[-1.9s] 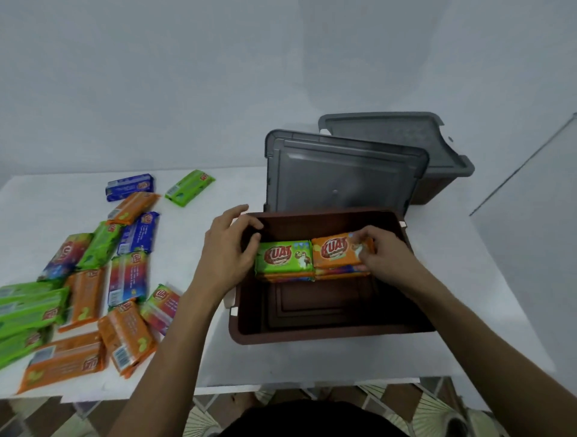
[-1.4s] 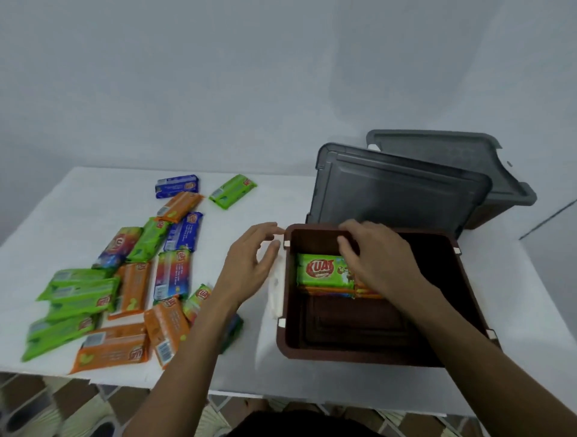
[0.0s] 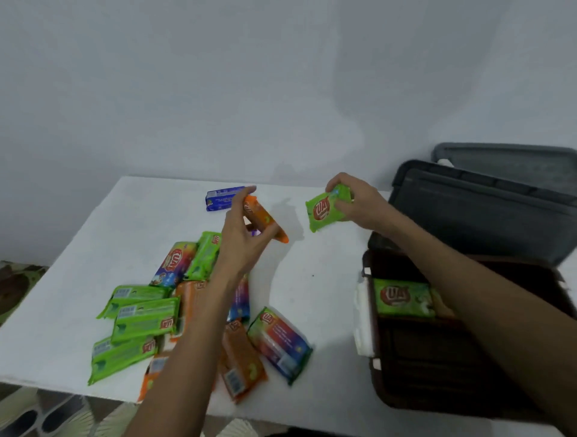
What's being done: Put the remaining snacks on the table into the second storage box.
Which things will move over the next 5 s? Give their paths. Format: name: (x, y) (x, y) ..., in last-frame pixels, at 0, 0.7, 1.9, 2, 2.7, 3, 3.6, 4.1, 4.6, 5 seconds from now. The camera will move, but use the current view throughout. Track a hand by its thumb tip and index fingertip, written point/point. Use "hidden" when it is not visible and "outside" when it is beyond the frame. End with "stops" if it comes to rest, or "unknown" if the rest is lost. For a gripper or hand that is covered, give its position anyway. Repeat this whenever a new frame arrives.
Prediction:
green snack packet: (328, 207) (422, 297) (406, 299) (406, 299) (406, 299) (406, 299) (406, 299) (406, 299) (406, 299) hidden
orange snack packet: (264, 219) (381, 257) (470, 301) (469, 300) (472, 305) stops
rainbow snack packet: (279, 343) (279, 343) (279, 343) (279, 343) (271, 340) (274, 334) (290, 311) (459, 296) (407, 292) (410, 290)
orange snack packet: (189, 302) (189, 302) (189, 302) (189, 302) hidden hidden (222, 260) (351, 259) (372, 262) (431, 268)
left hand: (279, 224)/(255, 187) (390, 270)/(361, 243) (380, 273)/(377, 252) (380, 272)/(376, 252) (211, 300)/(196, 292) (210, 298)/(193, 288) (238, 279)/(225, 248) (348, 272)/(329, 243) (367, 279)/(351, 244) (430, 284)/(409, 241)
right hand: (340, 202)/(328, 196) (445, 302)/(429, 281) (491, 307)/(480, 289) (488, 307)/(482, 285) (276, 370)/(258, 334) (273, 364)/(261, 325) (309, 306)/(297, 295) (482, 294)/(468, 289) (432, 290)/(420, 281) (463, 274)/(449, 252)

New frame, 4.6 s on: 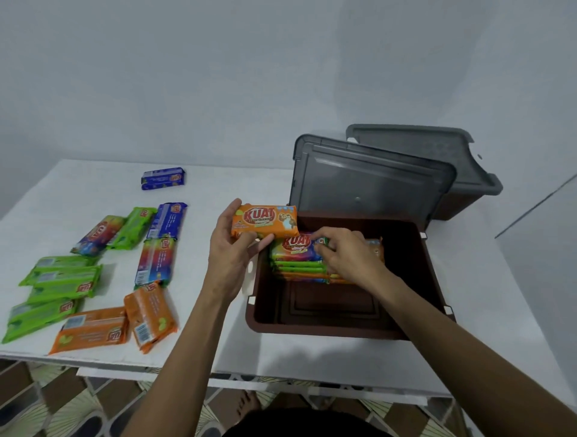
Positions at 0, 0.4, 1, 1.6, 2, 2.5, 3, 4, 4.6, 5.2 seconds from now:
orange snack packet: (265, 221) (300, 218) (354, 247) stops
orange snack packet: (150, 316) (150, 316) (150, 316) (150, 316) (148, 307) (195, 259) (309, 289) (303, 297) stops
orange snack packet: (90, 330) (90, 330) (90, 330) (90, 330) (88, 333) (87, 276) (245, 250) (333, 263) (359, 300) (354, 298)
left hand: (254, 232)/(242, 203) (288, 227)/(279, 194) (269, 238)/(270, 219) (143, 303)/(151, 284) (99, 351)/(116, 306) (122, 289)/(120, 259) (249, 263)/(237, 237) (321, 281)/(318, 245) (288, 272)/(287, 251) (204, 274)/(210, 264)
right hand: (315, 242)/(309, 237) (321, 220)/(316, 204) (370, 246)/(367, 235) (198, 269)/(195, 247) (136, 353)/(127, 336) (187, 267)/(180, 252) (318, 288)/(304, 280) (355, 271)/(353, 258) (369, 298)/(360, 291) (231, 244)/(235, 240)

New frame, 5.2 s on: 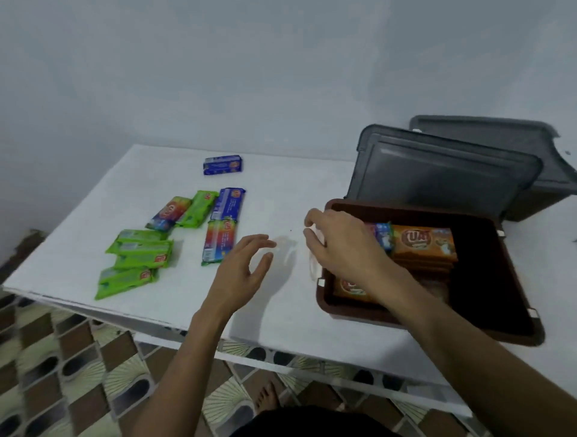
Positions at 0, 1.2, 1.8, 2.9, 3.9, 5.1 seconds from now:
rainbow snack packet: (219, 241) (311, 211) (361, 277) stops
green snack packet: (144, 254) (215, 197) (334, 221) (442, 285) (418, 289) (418, 289)
blue snack packet: (228, 204) (228, 204) (228, 204) (228, 204) (228, 204) (286, 194)
rainbow snack packet: (169, 214) (169, 214) (169, 214) (169, 214) (169, 214) (225, 202)
left hand: (271, 255)/(276, 246) (221, 216)/(208, 189) (328, 238)/(317, 210) (362, 246)/(358, 228) (201, 237)/(206, 231) (225, 194)/(215, 174)
right hand: (305, 226)/(306, 223) (313, 212)/(308, 202) (382, 285)/(370, 272) (454, 285)/(449, 279) (244, 213)/(244, 190) (300, 177)/(287, 168)

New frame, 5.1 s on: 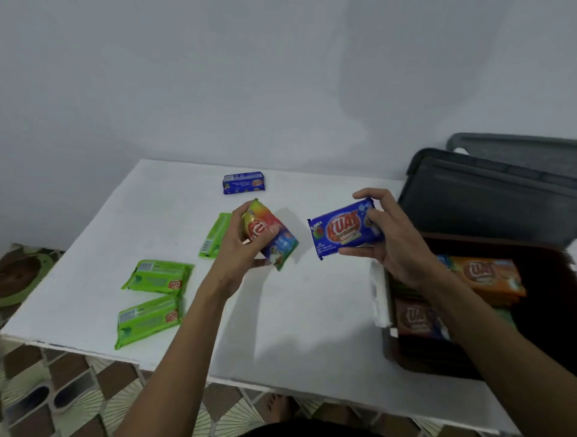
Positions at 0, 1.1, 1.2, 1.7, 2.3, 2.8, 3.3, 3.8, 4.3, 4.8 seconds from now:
blue snack packet: (345, 228) (422, 317) (424, 316) (424, 316) (424, 316) (424, 316) (424, 316) (424, 316) (424, 316) hidden
rainbow snack packet: (270, 234) (425, 267) (432, 269) (516, 323) (488, 326) hidden hidden hidden (489, 323) (489, 323)
blue snack packet: (243, 183) (243, 183) (243, 183) (243, 183) (243, 183) (243, 183) (239, 183) (277, 184) (450, 244) (428, 313)
green snack packet: (215, 235) (215, 235) (215, 235) (215, 235) (215, 235) (215, 235) (232, 228) (240, 216) (354, 214) (406, 249)
left hand: (276, 228)/(260, 204) (421, 265)/(412, 239) (424, 269)/(418, 240) (435, 284)/(436, 260) (422, 287)/(421, 271) (255, 249)/(254, 234) (242, 230)/(229, 221) (250, 224)/(239, 190) (358, 233)/(340, 194) (419, 267)/(392, 225)
right hand: (366, 211)/(352, 202) (454, 312)/(453, 307) (474, 289)/(476, 287) (553, 327)/(542, 319) (499, 307)/(499, 298) (309, 201)/(302, 186) (246, 194)/(239, 173) (274, 197)/(267, 162) (462, 248)/(464, 230) (458, 322)/(441, 301)

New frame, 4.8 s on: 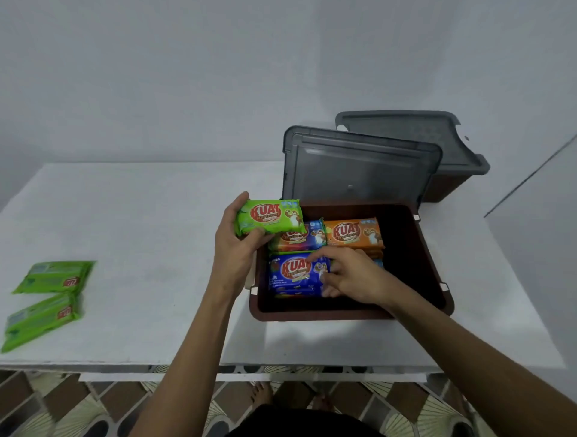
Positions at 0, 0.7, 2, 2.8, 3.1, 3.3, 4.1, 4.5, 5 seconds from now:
green snack packet: (270, 216) (348, 231) (341, 273) hidden hidden hidden (364, 270) stops
green snack packet: (54, 277) (54, 277) (54, 277) (40, 277) (85, 265) (106, 262) (225, 231) (325, 256) (298, 265)
green snack packet: (41, 320) (41, 320) (41, 320) (52, 314) (53, 313) (40, 302) (158, 222) (261, 218) (262, 218)
left hand: (269, 229)/(250, 196) (319, 249)/(321, 210) (250, 252)/(259, 234) (46, 331)/(35, 316) (48, 333)/(36, 307) (37, 325)/(36, 283) (161, 243)/(133, 211) (263, 237)/(246, 207) (264, 233)/(245, 205)
right hand: (319, 275)/(307, 259) (370, 235)/(362, 224) (337, 271)/(353, 246) (49, 291)/(62, 272) (102, 277)/(86, 245) (114, 277)/(111, 246) (244, 232)/(235, 220) (340, 257)/(328, 244) (315, 268)/(305, 251)

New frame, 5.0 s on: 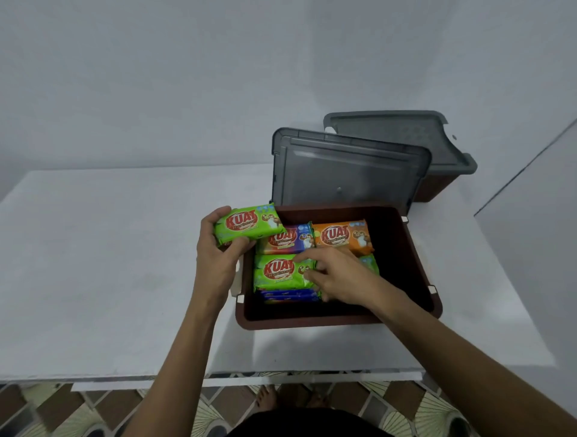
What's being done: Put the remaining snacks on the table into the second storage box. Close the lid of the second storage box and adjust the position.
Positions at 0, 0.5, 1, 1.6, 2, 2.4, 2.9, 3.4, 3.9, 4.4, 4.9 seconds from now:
green snack packet: (248, 223) (315, 232) (347, 269) (347, 269) (347, 269) (347, 269) hidden hidden hidden hidden hidden
gray plastic box lid: (349, 171) (349, 171) (349, 171) (349, 171) (338, 174) (336, 167) (326, 237) (324, 251) (324, 251) (324, 251) (384, 234)
brown plastic storage box: (334, 267) (334, 267) (334, 267) (334, 267) (334, 267) (334, 267) (334, 267) (334, 267) (334, 267) (328, 314) (386, 294)
left hand: (250, 239)/(230, 211) (309, 249)/(307, 212) (277, 245)/(275, 225) (276, 210)/(272, 190) (290, 172)/(271, 159) (226, 155)/(247, 156) (248, 235)/(247, 214) (252, 253)/(227, 230) (254, 257)/(245, 241) (265, 254)/(249, 233) (343, 234)/(324, 212)
right hand: (303, 273)/(293, 256) (334, 234)/(328, 224) (362, 264)/(354, 255) (377, 208)/(381, 183) (400, 186)/(416, 177) (450, 169)/(416, 170) (411, 231)/(405, 204) (411, 250)/(400, 228) (410, 253)/(415, 230) (400, 249)/(412, 223) (469, 229)/(476, 206)

